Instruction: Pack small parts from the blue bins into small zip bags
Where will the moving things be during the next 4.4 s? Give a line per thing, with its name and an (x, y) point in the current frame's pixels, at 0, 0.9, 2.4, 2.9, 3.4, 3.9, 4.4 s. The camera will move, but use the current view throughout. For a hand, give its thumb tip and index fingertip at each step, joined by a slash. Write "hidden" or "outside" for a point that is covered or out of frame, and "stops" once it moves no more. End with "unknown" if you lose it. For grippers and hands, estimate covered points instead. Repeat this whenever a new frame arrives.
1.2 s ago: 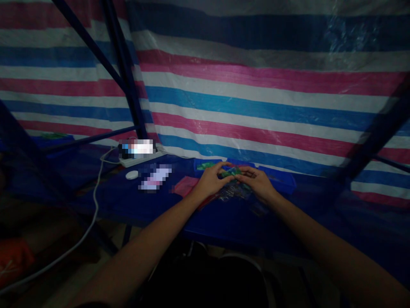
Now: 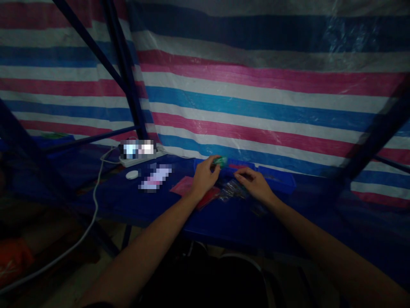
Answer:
small zip bag of green parts: (222, 162) (215, 167) (207, 166) stops
small clear zip bag: hidden (225, 192) (233, 176) stops
left hand: (220, 166)/(222, 157) (219, 168)/(221, 164) (232, 180)/(233, 170) (235, 183)/(236, 172) (234, 181)/(234, 170) stops
right hand: (237, 176)/(235, 174) (231, 203)/(224, 196) (236, 180)/(235, 176) (237, 179)/(237, 176) (237, 178)/(237, 174) (238, 177)/(240, 173) (235, 180)/(237, 174)

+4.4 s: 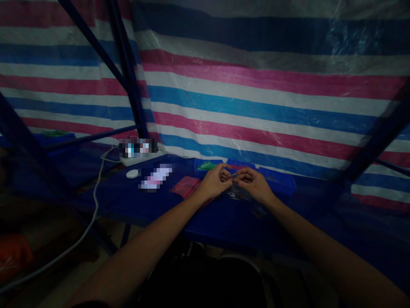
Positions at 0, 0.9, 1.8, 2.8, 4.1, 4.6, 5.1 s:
left hand: (233, 182)/(233, 169) (232, 182)/(233, 171) (233, 179)/(234, 175) (233, 178)/(235, 174) (237, 194)/(237, 184) (232, 188)/(235, 187) (232, 188)/(234, 185)
right hand: (235, 181)/(237, 175) (236, 179)/(236, 175) (238, 177)/(238, 175) (238, 178)/(238, 178) (256, 174)/(259, 175) (247, 174)/(245, 174) (238, 189)/(233, 186)

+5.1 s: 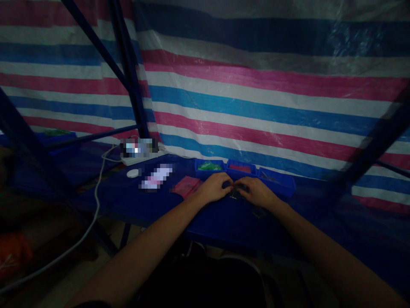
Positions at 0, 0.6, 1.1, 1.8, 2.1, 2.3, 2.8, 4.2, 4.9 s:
small clear zip bag: (234, 187) (235, 182) (235, 181) (236, 182) (236, 182) (235, 180) stops
left hand: (233, 189)/(235, 186) (232, 181)/(235, 180) (234, 181)/(235, 180) (234, 184)/(237, 182) (234, 186)/(238, 181) (233, 187)/(236, 176) (233, 184)/(236, 177) stops
right hand: (238, 190)/(234, 187) (238, 182)/(236, 177) (237, 184)/(237, 177) (237, 187)/(236, 177) (237, 187)/(235, 177) (237, 183)/(237, 175) (236, 182)/(237, 175) (238, 178)/(238, 177) (237, 179)/(236, 178)

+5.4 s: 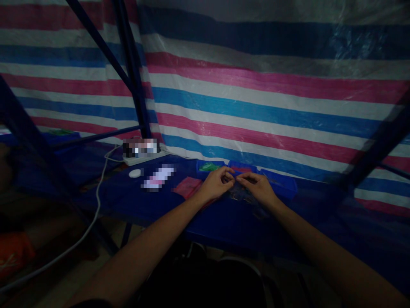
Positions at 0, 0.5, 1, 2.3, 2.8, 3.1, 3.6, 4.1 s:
right hand: (239, 180)/(237, 179) (240, 178)/(238, 178) (243, 178)/(241, 176) (239, 182)/(239, 177) (238, 184)/(238, 177) (237, 185)/(236, 176) (240, 181)/(240, 174) (241, 179)/(242, 172)

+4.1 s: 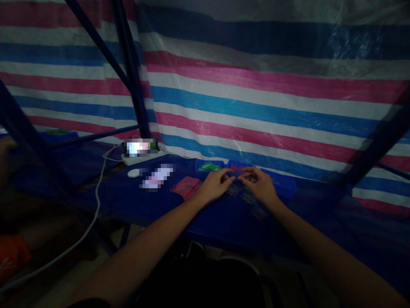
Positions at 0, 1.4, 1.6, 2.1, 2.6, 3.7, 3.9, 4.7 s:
small clear zip bag: (237, 177) (239, 175) (236, 174) (237, 174) (247, 170) hidden hidden hidden
small clear zip bag: hidden hidden hidden hidden hidden (233, 188) (232, 185) (236, 179)
left hand: (236, 179)/(237, 173) (236, 177)/(237, 182) (238, 179)/(240, 182) (235, 179)/(237, 184) (239, 187)/(237, 184) (233, 185)/(235, 186) (232, 178)/(234, 179) (236, 182)/(236, 172)
right hand: (241, 179)/(242, 171) (242, 177)/(242, 172) (239, 181)/(237, 173) (241, 178)/(239, 177) (251, 169)/(247, 166) (260, 167)/(265, 161) (255, 169)/(256, 165) (240, 179)/(239, 174)

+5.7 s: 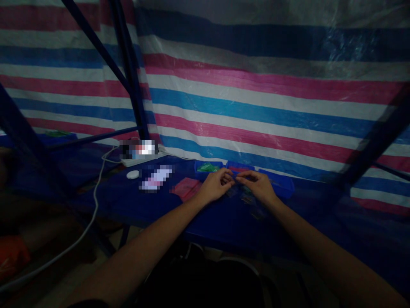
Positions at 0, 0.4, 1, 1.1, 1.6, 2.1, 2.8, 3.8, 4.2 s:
small clear zip bag: (235, 180) (236, 179) (235, 181) (234, 179) (233, 180) (259, 172) hidden hidden hidden
left hand: (234, 184)/(235, 176) (235, 178)/(238, 174) (234, 181)/(233, 177) (236, 184)/(234, 178) (233, 180)/(230, 172) (237, 192)/(236, 184) (231, 183)/(234, 183) (232, 187)/(234, 177) (233, 183)/(235, 173)
right hand: (239, 179)/(238, 176) (241, 178)/(240, 176) (240, 178)/(239, 174) (239, 179)/(238, 174) (238, 182)/(238, 177) (254, 168)/(256, 164) (249, 175)/(246, 171) (235, 187)/(233, 178) (237, 183)/(236, 176)

